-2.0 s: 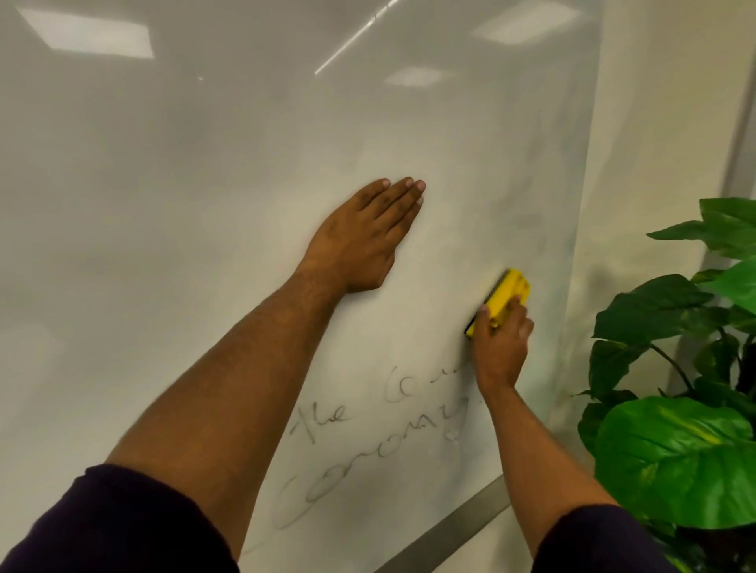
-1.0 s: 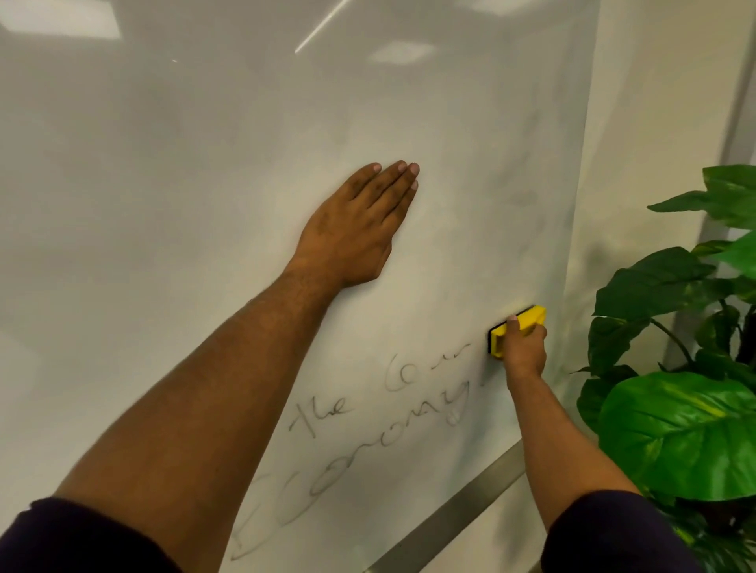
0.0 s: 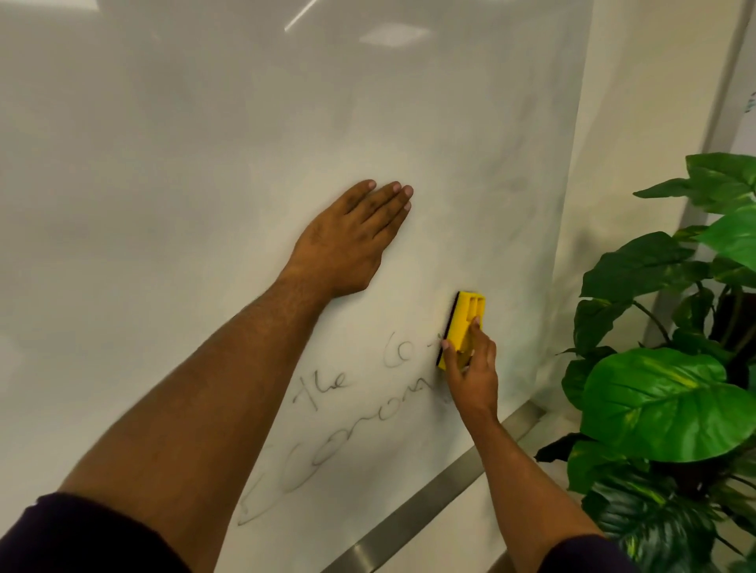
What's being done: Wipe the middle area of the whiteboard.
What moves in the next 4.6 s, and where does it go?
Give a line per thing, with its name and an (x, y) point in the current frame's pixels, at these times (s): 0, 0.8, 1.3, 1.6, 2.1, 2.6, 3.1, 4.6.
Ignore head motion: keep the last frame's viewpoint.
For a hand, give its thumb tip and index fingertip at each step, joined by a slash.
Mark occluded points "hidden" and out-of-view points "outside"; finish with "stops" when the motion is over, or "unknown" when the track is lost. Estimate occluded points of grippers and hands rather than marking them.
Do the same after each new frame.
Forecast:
yellow whiteboard eraser: (462, 330) (502, 326) (450, 321) (455, 336) (439, 330) (429, 327) (406, 330) (428, 340)
left hand: (383, 235)/(409, 189) (380, 245)/(406, 202) (376, 248)/(404, 206) (364, 258)/(394, 218) (355, 263)/(387, 224) (320, 245)/(350, 200) (311, 240)/(332, 188) (294, 258)/(324, 211)
right hand: (449, 343)/(478, 323) (497, 320)/(516, 324) (435, 338)/(463, 320) (443, 348)/(472, 336) (423, 348)/(456, 325) (415, 349)/(444, 322) (397, 359)/(420, 324) (416, 342)/(451, 339)

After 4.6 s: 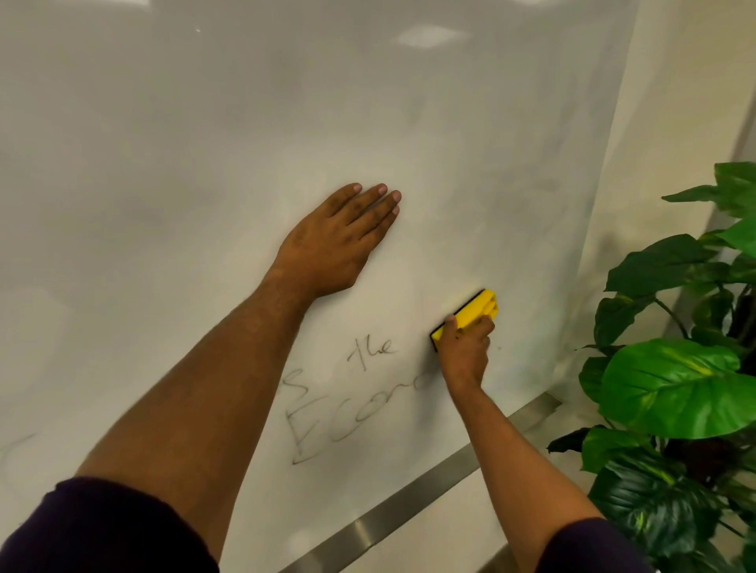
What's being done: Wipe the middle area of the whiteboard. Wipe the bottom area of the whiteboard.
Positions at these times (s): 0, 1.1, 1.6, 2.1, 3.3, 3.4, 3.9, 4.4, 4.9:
yellow whiteboard eraser: (464, 319) (427, 319) (452, 310) (394, 335) (481, 316) (459, 308) (431, 307) (416, 320) (402, 315)
left hand: (368, 232)/(395, 194) (363, 239)/(391, 200) (363, 240)/(391, 203) (341, 227)/(370, 178) (339, 225)/(359, 174) (337, 226)/(358, 174) stops
right hand: (454, 320)/(485, 320) (409, 330)/(443, 312) (440, 319)/(467, 303) (392, 359)/(404, 324) (475, 313)/(497, 320) (446, 316)/(474, 304) (417, 327)/(444, 299) (397, 330)/(432, 312) (384, 333)/(416, 304)

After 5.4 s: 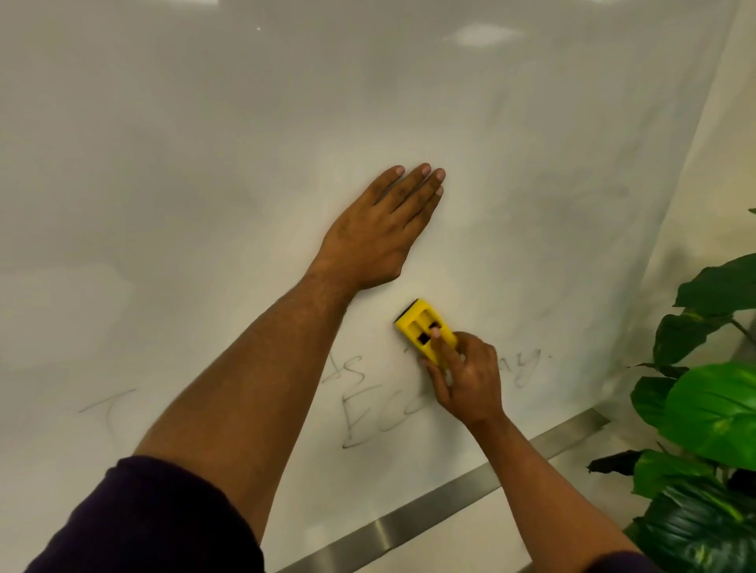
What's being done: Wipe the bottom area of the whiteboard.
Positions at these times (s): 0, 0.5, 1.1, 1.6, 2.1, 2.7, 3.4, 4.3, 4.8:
yellow whiteboard eraser: (428, 333) (457, 334) (445, 343) (424, 327) (387, 337) (375, 318) (366, 307) (371, 320) (319, 366)
left hand: (404, 220)/(437, 175) (394, 239)/(426, 197) (377, 253)/(412, 216) (345, 226)/(366, 174) (329, 232)/(357, 186) (289, 228)/(315, 178) (268, 255)/(294, 205) (177, 248)/(149, 176) (149, 258)/(146, 193)
right hand: (429, 355)/(441, 318) (435, 344)/(469, 328) (429, 340)/(457, 350) (401, 335)/(434, 329) (357, 349)/(396, 338) (363, 340)/(387, 305) (355, 327)/(377, 292) (351, 342)/(382, 310) (286, 389)/(328, 364)

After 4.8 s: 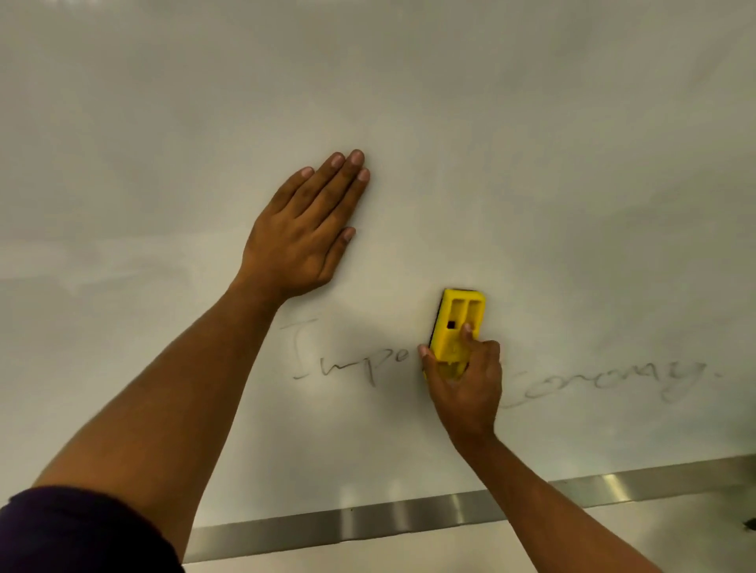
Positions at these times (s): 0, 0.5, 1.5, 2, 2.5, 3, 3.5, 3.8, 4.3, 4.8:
yellow whiteboard eraser: (457, 330) (491, 304) (414, 360) (418, 328) (373, 382) (393, 349) (415, 339) (386, 315) (343, 387) (320, 311)
left hand: (344, 217)/(352, 163) (340, 218)/(351, 163) (343, 219)/(352, 167) (339, 222)/(351, 168) (337, 224)/(350, 171) (335, 223)/(349, 170) (337, 224)/(351, 172) (335, 223)/(351, 172) (331, 222)/(349, 173) (225, 271)/(219, 221)
right hand: (427, 344)/(465, 329) (462, 317)/(496, 306) (384, 381)/(421, 361) (407, 352)/(428, 317) (398, 385)/(358, 372) (359, 362)/(399, 358) (376, 349)/(415, 345) (378, 340)/(392, 305) (358, 393)/(323, 378) (323, 339)/(315, 305)

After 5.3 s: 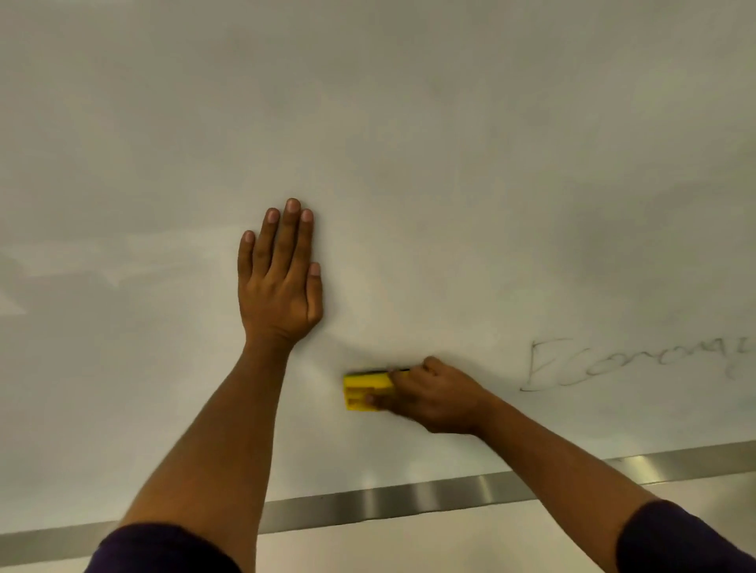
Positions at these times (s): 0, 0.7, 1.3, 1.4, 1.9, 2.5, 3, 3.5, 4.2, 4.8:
yellow whiteboard eraser: (383, 390) (489, 329) (572, 331) (574, 335) (578, 370) (534, 382) (633, 338) (654, 364) (722, 364) (737, 359)
left hand: (305, 260)/(294, 209) (390, 273)/(413, 225) (505, 240)/(549, 195) (507, 241)/(547, 197) (531, 253)/(571, 222) (601, 264)/(647, 244) (604, 261)/(649, 242) (665, 259)/(714, 230) (708, 259)/outside (736, 261)/outside
right hand: (398, 392)/(370, 384) (482, 345)/(499, 318) (549, 346)/(577, 333) (553, 344)/(580, 339) (560, 387)/(581, 374) (540, 399)/(540, 374) (605, 350)/(636, 336) (641, 378)/(663, 362) (711, 367)/(738, 370) (721, 360)/(744, 365)

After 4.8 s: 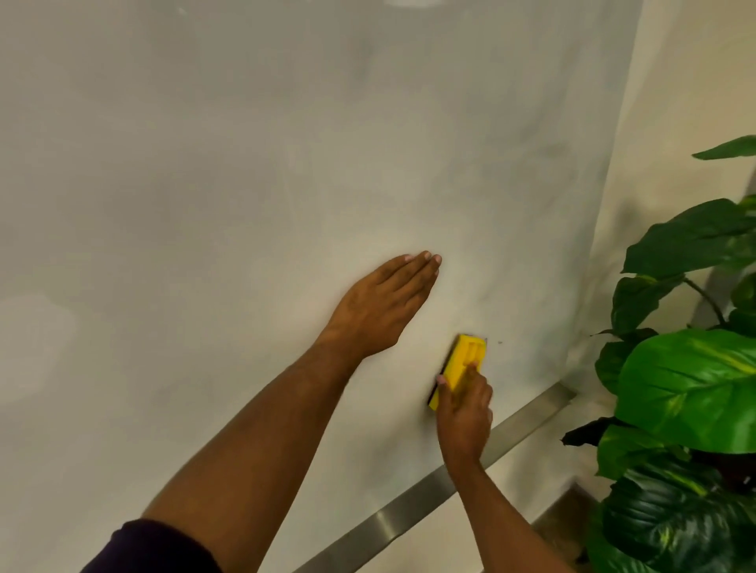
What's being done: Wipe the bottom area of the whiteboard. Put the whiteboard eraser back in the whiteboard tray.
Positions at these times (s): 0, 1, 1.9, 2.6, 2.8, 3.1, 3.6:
yellow whiteboard eraser: (458, 371) (490, 349) (425, 384) (308, 527) (279, 551) outside outside
left hand: (407, 296)/(437, 266) (426, 288)/(454, 245) (387, 320)/(421, 292) (255, 550)/(275, 503) outside/(237, 564) outside outside
right hand: (444, 379)/(468, 372) (480, 344)/(501, 342) (412, 385)/(440, 384) (296, 551)/(309, 500) outside/(306, 529) outside outside

